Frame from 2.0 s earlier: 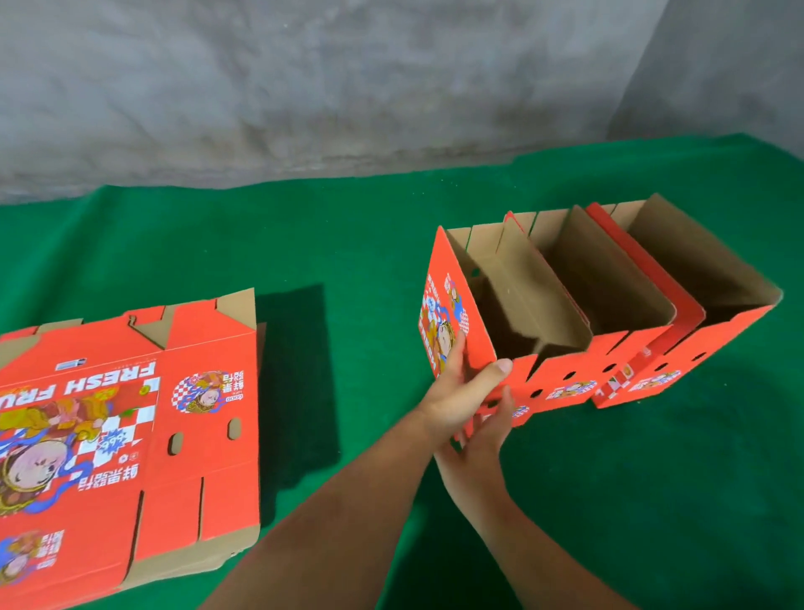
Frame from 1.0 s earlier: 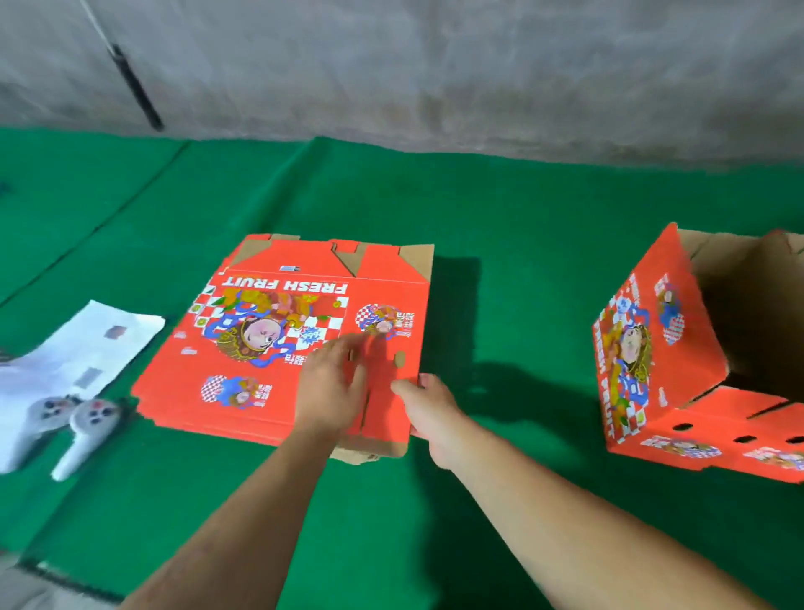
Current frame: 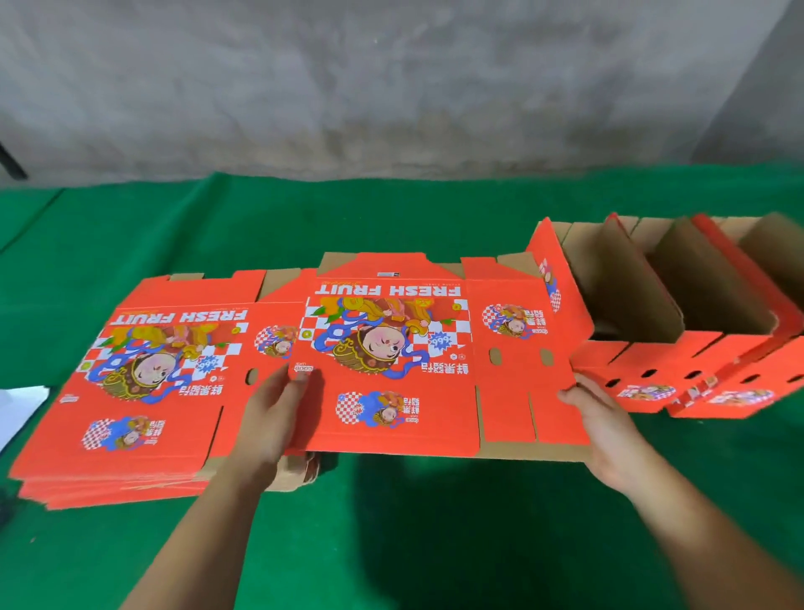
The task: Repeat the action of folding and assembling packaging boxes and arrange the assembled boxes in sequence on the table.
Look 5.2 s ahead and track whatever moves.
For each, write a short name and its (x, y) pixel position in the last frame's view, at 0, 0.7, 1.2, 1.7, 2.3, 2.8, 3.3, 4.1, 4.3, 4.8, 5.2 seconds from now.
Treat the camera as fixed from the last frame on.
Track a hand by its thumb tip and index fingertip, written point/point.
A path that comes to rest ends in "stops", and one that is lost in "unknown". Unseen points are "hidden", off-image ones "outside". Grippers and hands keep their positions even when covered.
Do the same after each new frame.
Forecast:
red fresh fruit cardboard box: (609, 314) (609, 314) (609, 314) (609, 314) (609, 314) (585, 317) (607, 318) (629, 313) stops
red fresh fruit cardboard box: (440, 358) (465, 352) (446, 348) (432, 358) (418, 368) (403, 359) (398, 354) (454, 342) (453, 358) (462, 380) (462, 383)
red fresh fruit cardboard box: (703, 314) (703, 314) (703, 314) (703, 314) (703, 314) (703, 314) (701, 306) (725, 308) stops
red fresh fruit cardboard box: (769, 314) (769, 314) (769, 314) (769, 314) (769, 314) (769, 314) (740, 280) (791, 304) stops
left hand: (306, 377)/(315, 364) (377, 411)/(357, 362) (422, 377)/(400, 331) (407, 367)/(398, 334) (374, 408)/(381, 394) (321, 363)/(328, 348) (306, 353)/(329, 369) (341, 341)/(339, 332) (358, 354)/(327, 328) (374, 363)/(320, 326) (422, 312)/(331, 251)
right hand: (557, 398)/(547, 376) (530, 346)/(508, 377) (502, 393)/(510, 384) (400, 495)/(428, 471) (446, 402)/(466, 364) (551, 250)/(531, 261) (553, 294)/(541, 305) (558, 292)/(534, 323) (565, 311)/(534, 318) (557, 355)/(568, 319) (557, 340)/(573, 302)

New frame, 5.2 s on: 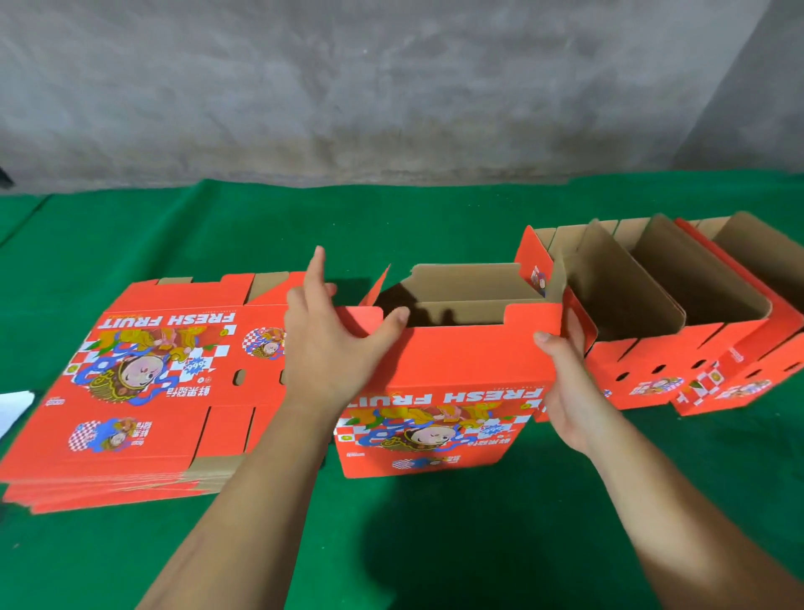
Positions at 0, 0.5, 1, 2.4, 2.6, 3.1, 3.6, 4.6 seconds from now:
red fresh fruit cardboard box: (440, 377) (422, 382) (419, 374) (430, 385) (425, 379) (420, 387) (420, 375) (417, 386)
left hand: (401, 309)/(315, 252) (363, 295)/(328, 281) (284, 301)/(308, 290) (340, 337)/(359, 346) (313, 318)/(297, 282) (391, 324)/(365, 294) (381, 290)/(376, 286) (395, 356)/(369, 308)
right hand: (531, 336)/(548, 300) (525, 313)/(526, 316) (559, 309)/(532, 315) (510, 356)/(550, 301) (516, 360)/(553, 317) (506, 362)/(526, 296) (511, 369)/(499, 310) (459, 349)/(487, 306)

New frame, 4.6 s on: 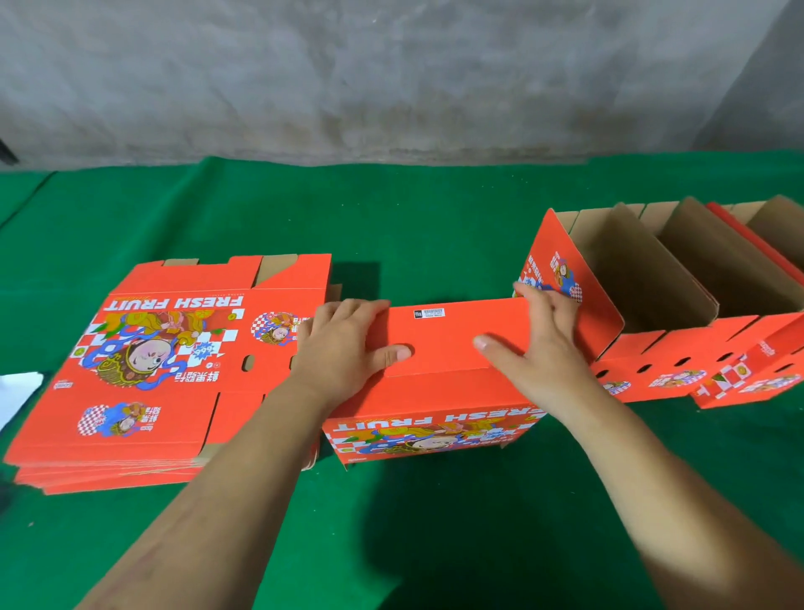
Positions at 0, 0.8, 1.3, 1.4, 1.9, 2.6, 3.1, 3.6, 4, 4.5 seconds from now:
red fresh fruit cardboard box: (433, 377) (452, 408) (441, 331) (451, 331) (470, 382) (498, 317) (580, 285) (588, 259) (621, 282) (621, 282)
red fresh fruit cardboard box: (180, 356) (180, 356) (180, 356) (180, 356) (180, 356) (180, 356) (180, 356) (180, 356) (180, 356) (206, 361)
left hand: (411, 346)/(383, 295) (342, 328)/(348, 310) (367, 352)/(377, 351) (380, 376)/(374, 358) (392, 456)/(380, 417) (436, 357)/(457, 366) (530, 331)/(511, 315) (540, 293)/(527, 286) (450, 322)/(468, 323) (282, 396)/(254, 371)
right hand: (479, 340)/(508, 295) (542, 311)/(537, 309) (538, 392)/(525, 345) (540, 362)/(541, 358) (507, 497)/(503, 458) (485, 451)/(563, 361) (518, 397)/(614, 360) (519, 357)/(613, 332) (456, 357)/(503, 334) (293, 398)/(290, 393)

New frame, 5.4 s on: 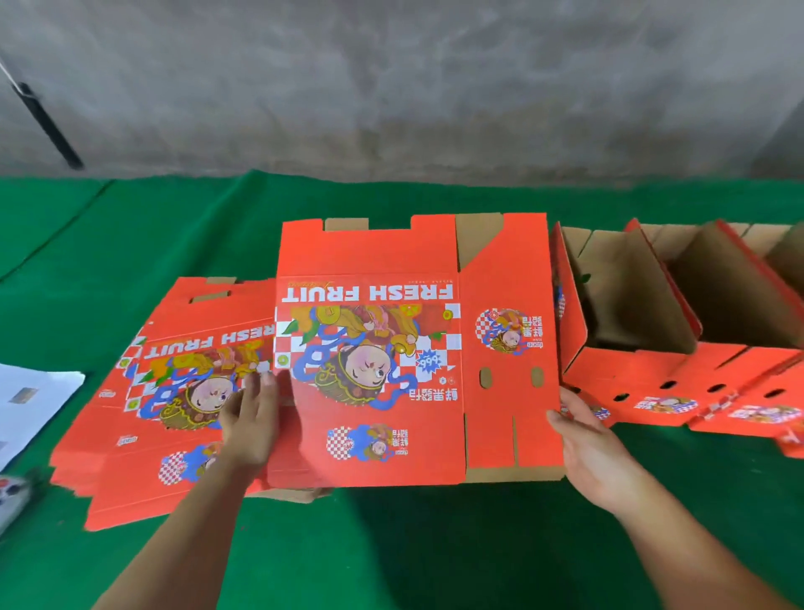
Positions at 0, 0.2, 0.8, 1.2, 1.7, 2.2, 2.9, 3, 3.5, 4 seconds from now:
red fresh fruit cardboard box: (415, 350) (454, 331) (496, 336) (504, 352) (471, 406) (487, 407) (489, 420) (487, 417) (497, 426) (485, 435)
red fresh fruit cardboard box: (214, 396) (224, 378) (222, 369) stops
left hand: (272, 376)/(274, 383) (262, 375)/(261, 370) (361, 323)/(386, 327) (399, 370)/(391, 349) (346, 419)/(381, 418) (391, 382)/(350, 346) (426, 362)/(357, 343) (420, 350)/(352, 326) (412, 404)/(405, 325) (479, 370)/(495, 372)
right hand: (546, 417)/(534, 390) (570, 410)/(563, 385) (621, 402)/(601, 382) (605, 374)/(584, 388) (632, 403)/(602, 381) (675, 375)/(619, 358) (622, 423)/(632, 378) (625, 425)/(636, 380) (615, 436)/(664, 363) (613, 442)/(605, 375)

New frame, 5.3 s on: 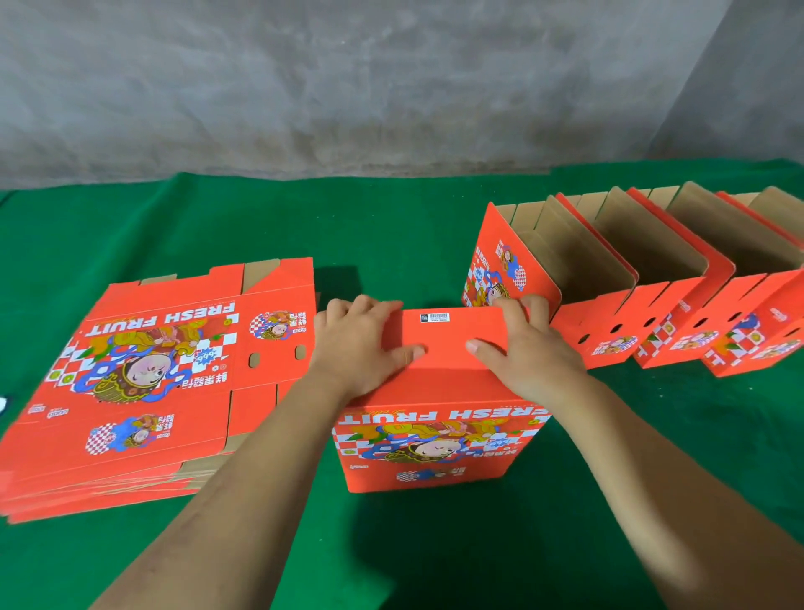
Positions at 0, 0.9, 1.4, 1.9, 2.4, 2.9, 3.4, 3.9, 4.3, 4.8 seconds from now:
red fresh fruit cardboard box: (437, 396) (450, 318) (462, 310) (518, 280) (520, 238) (554, 222) (547, 241) stops
red fresh fruit cardboard box: (166, 371) (166, 371) (166, 371) (166, 371) (166, 371) (166, 371) (166, 371) (197, 373) (342, 381) (381, 286)
left hand: (429, 344)/(399, 302) (339, 379)/(314, 311) (366, 342)/(345, 301) (497, 322)/(474, 332) (472, 289)/(481, 299) (528, 274)/(517, 274) (405, 338)/(409, 331) (335, 393)/(330, 381) (241, 377)/(180, 381) (232, 325)/(240, 321)
right hand: (470, 340)/(494, 304) (531, 335)/(502, 334) (461, 447)/(550, 338) (466, 403)/(561, 362) (478, 363)/(550, 331) (501, 327)/(552, 302) (386, 366)/(381, 352) (329, 395)/(308, 398) (474, 410)/(459, 390) (546, 324)/(533, 325)

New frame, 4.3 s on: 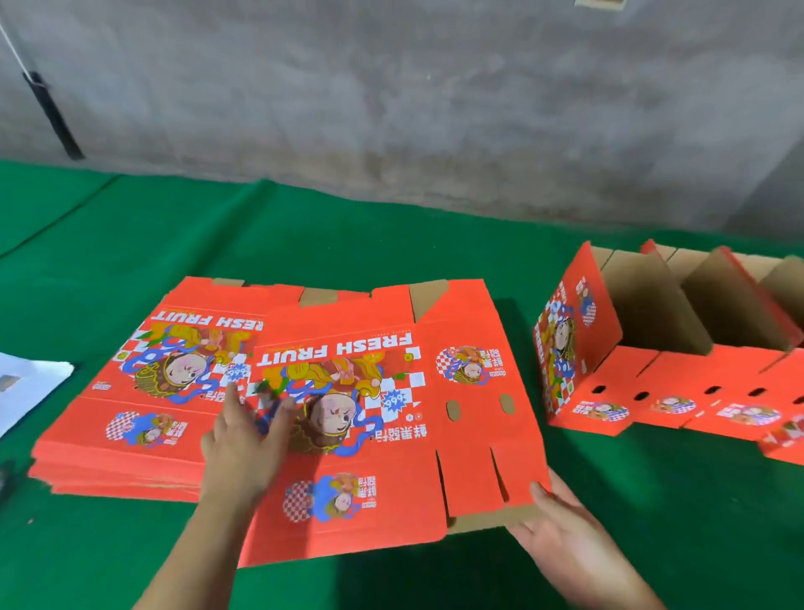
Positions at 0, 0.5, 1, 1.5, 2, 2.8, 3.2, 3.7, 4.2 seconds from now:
red fresh fruit cardboard box: (383, 415) (446, 330) (480, 377) (496, 435) (504, 451) (492, 447) (498, 456) (497, 465) (486, 466)
left hand: (295, 400)/(236, 390) (305, 353)/(308, 346) (356, 361)/(381, 346) (422, 483)/(384, 410) (408, 341)/(360, 277) (362, 344)/(357, 306) (448, 396)/(462, 384) (515, 349)/(509, 319) (495, 345)/(463, 312)
right hand: (529, 488)/(512, 460) (625, 410)/(606, 405) (609, 378)/(567, 393) (607, 457)/(579, 446) (636, 425)/(688, 394) (597, 429)/(636, 407) (601, 447)/(641, 389) (601, 459)/(625, 396) (585, 484)/(599, 418)

